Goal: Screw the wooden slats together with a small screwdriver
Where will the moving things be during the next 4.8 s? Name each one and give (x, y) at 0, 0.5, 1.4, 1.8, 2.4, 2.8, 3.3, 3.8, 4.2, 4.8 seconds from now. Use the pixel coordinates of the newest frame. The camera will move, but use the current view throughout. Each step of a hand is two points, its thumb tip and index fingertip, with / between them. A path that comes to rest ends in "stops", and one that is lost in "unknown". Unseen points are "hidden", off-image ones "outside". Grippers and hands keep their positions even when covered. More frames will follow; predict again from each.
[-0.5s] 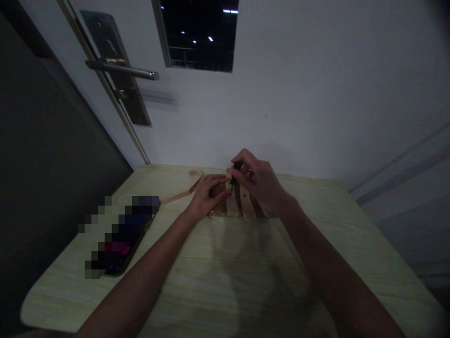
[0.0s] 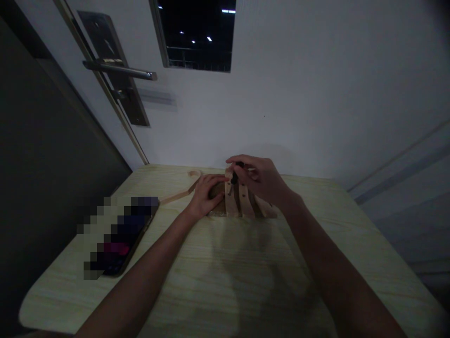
right hand: (235, 169)/(227, 165) (231, 173)/(232, 169) (233, 173)/(224, 164) (228, 174)/(222, 164) (228, 173)/(230, 170) (234, 170)/(228, 166) (224, 177)/(240, 176) (233, 174)/(226, 176) (234, 173)/(225, 158) (232, 175)/(229, 170)

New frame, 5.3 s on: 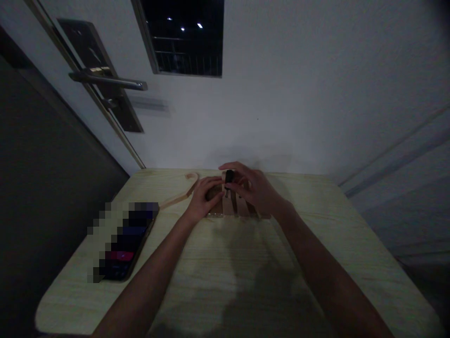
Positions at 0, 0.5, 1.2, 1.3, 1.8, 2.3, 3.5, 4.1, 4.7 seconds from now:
right hand: (227, 186)/(220, 171) (230, 189)/(225, 176) (231, 185)/(224, 174) (228, 184)/(225, 177) (225, 175)/(226, 175) (233, 175)/(226, 169) (223, 183)/(221, 179) (228, 175)/(220, 170) (225, 175)/(231, 173)

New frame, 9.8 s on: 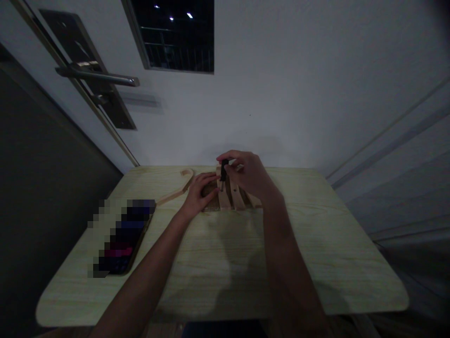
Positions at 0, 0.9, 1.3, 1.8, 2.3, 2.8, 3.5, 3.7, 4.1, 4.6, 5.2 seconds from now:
right hand: (227, 167)/(217, 162) (228, 168)/(214, 164) (220, 171)/(217, 161) (221, 168)/(218, 167) (221, 170)/(217, 164) (221, 169)/(215, 163) (217, 171)/(216, 167) (217, 169)/(217, 166) (229, 166)/(216, 164) (219, 169)/(220, 167) (225, 169)/(213, 162)

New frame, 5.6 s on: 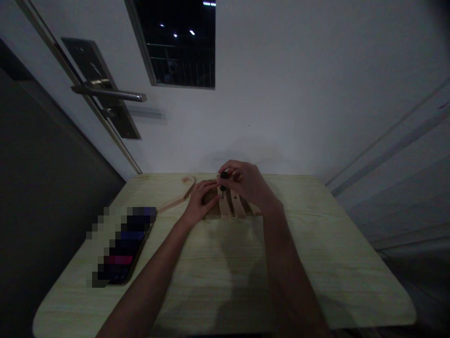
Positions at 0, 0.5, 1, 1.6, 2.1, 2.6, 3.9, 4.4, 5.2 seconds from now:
right hand: (217, 181)/(219, 176) (222, 180)/(216, 177) (224, 179)/(215, 170) (225, 178)/(214, 173) (222, 178)/(219, 171) (225, 177)/(218, 167) (220, 179)/(219, 174) (224, 177)/(218, 170) (225, 178)/(216, 173)

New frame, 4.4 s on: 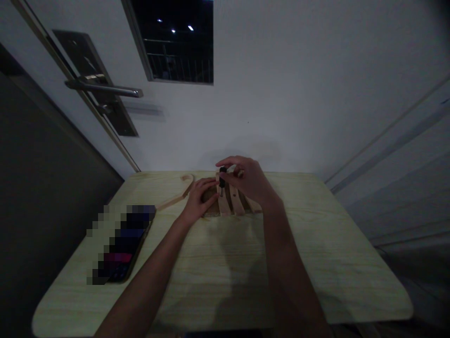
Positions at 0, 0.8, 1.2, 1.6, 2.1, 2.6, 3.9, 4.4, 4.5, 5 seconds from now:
right hand: (223, 174)/(217, 167) (224, 176)/(215, 170) (220, 177)/(216, 170) (223, 176)/(214, 172) (220, 176)/(213, 173) (221, 177)/(213, 166) (219, 178)/(217, 176) (223, 180)/(212, 173) (219, 180)/(214, 172) (221, 178)/(216, 172)

